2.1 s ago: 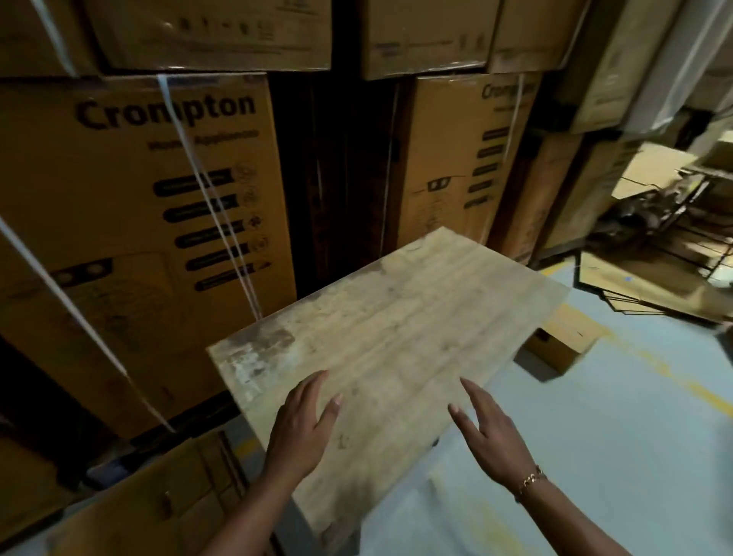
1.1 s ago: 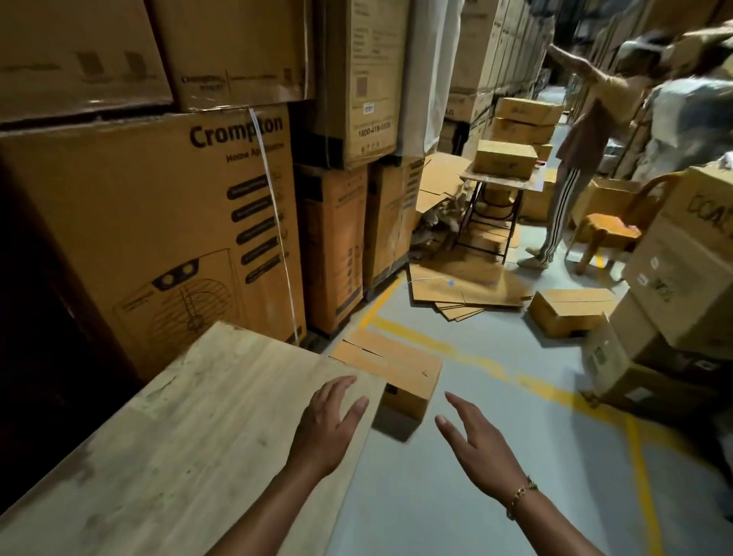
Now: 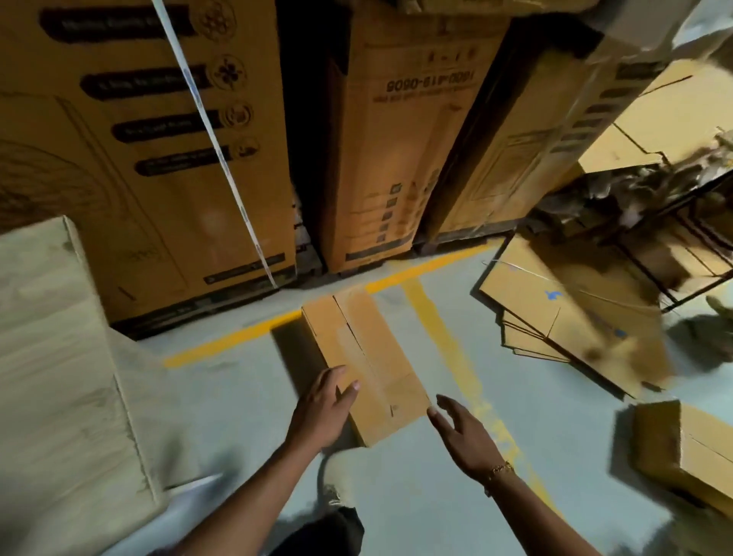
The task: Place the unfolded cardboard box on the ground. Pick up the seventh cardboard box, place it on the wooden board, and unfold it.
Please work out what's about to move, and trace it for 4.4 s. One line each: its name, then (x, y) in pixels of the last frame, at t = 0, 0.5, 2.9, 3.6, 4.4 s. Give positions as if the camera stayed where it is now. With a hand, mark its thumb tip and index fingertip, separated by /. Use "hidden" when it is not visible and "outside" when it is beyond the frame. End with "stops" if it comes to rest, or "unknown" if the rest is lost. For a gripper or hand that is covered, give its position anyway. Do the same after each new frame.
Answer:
brown Crompton cardboard box: (363, 362) (363, 362) hidden outside outside
left hand: (356, 380)/(348, 364) (376, 391)/(364, 393) unknown
right hand: (431, 408)/(437, 396) (425, 378)/(430, 373) unknown

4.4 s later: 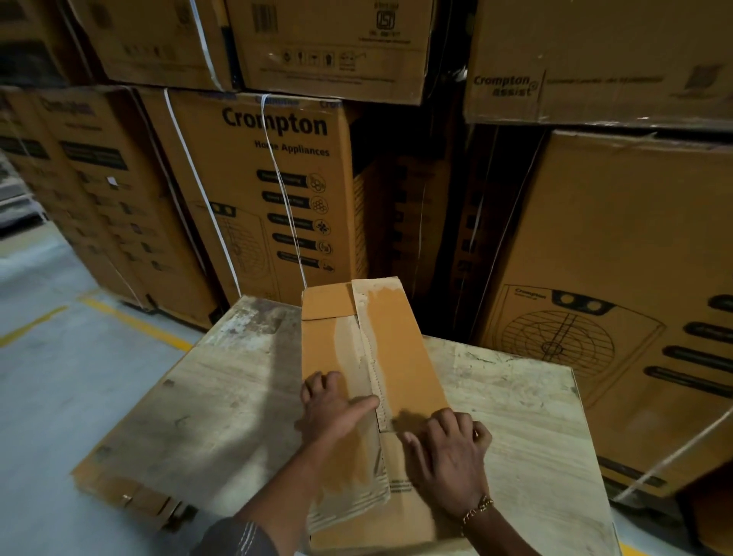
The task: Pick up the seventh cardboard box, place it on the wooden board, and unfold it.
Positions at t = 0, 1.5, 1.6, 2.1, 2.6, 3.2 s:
brown Crompton cardboard box: (376, 401) (389, 436) (391, 430) (383, 422) (378, 431) (406, 424)
left hand: (377, 399)/(339, 375) (354, 389)/(339, 371) (360, 391)/(340, 371) (290, 395)/(305, 408) (373, 519)/(317, 465) outside/(348, 485)
right hand: (413, 431)/(425, 442) (469, 531)/(471, 527) outside/(470, 552) (471, 541)/(482, 489) (421, 533)/(444, 446) (509, 487)/(517, 494)

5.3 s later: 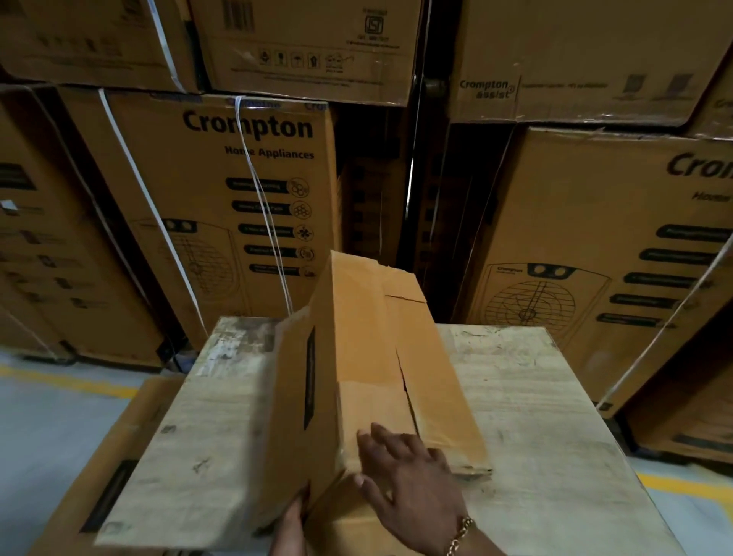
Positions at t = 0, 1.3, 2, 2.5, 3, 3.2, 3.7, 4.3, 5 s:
brown Crompton cardboard box: (364, 384) (356, 393) (364, 394) (377, 406) (394, 426) (390, 417) (383, 398) (395, 404) (362, 369)
left hand: (261, 530)/(275, 539) (344, 483)/(340, 388) (353, 477)/(341, 386) (347, 480)/(341, 442) (368, 505)/(338, 472) (371, 467)/(329, 417) (315, 434)/(309, 442) (321, 426)/(318, 431) (440, 455)/(425, 407)
right hand: (355, 475)/(359, 421) (391, 409)/(397, 423) (445, 397)/(439, 400) (447, 396)/(442, 400) (414, 444)/(416, 442) (410, 472)/(414, 431) (457, 442)/(461, 403) (472, 453)/(468, 456) (482, 448)/(469, 461)

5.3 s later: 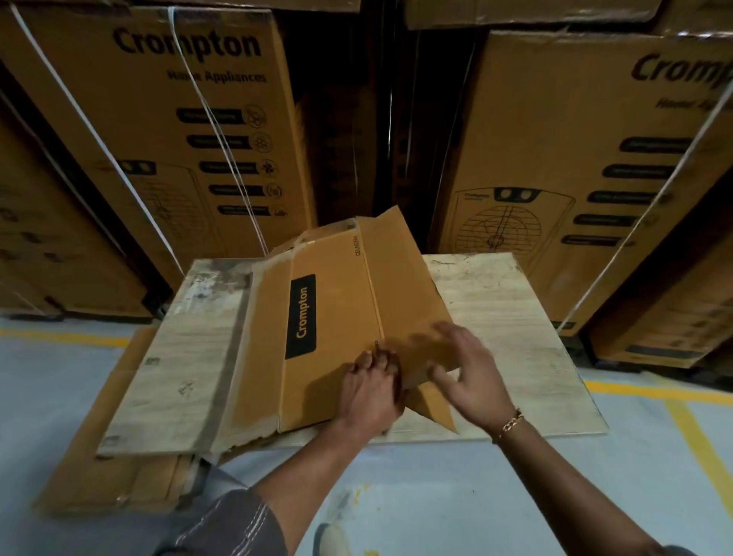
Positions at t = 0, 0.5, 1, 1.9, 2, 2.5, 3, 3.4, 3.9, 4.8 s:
brown Crompton cardboard box: (338, 327) (332, 342) (344, 348) (345, 352) (344, 352) (324, 395) (68, 437) outside outside (18, 395)
left hand: (402, 390)/(390, 361) (392, 427)/(380, 388) (260, 475)/(294, 428) (260, 441)/(252, 454) (254, 438)/(252, 449) (228, 472)/(235, 477) outside outside outside outside
right hand: (426, 362)/(432, 325) (392, 439)/(385, 397) (428, 456)/(404, 423) (442, 410)/(455, 427) (437, 408)/(450, 419) (438, 418)/(449, 442) (230, 416)/(267, 434) (96, 415)/(120, 436) (40, 374)/(72, 396) (70, 409)/(79, 425)

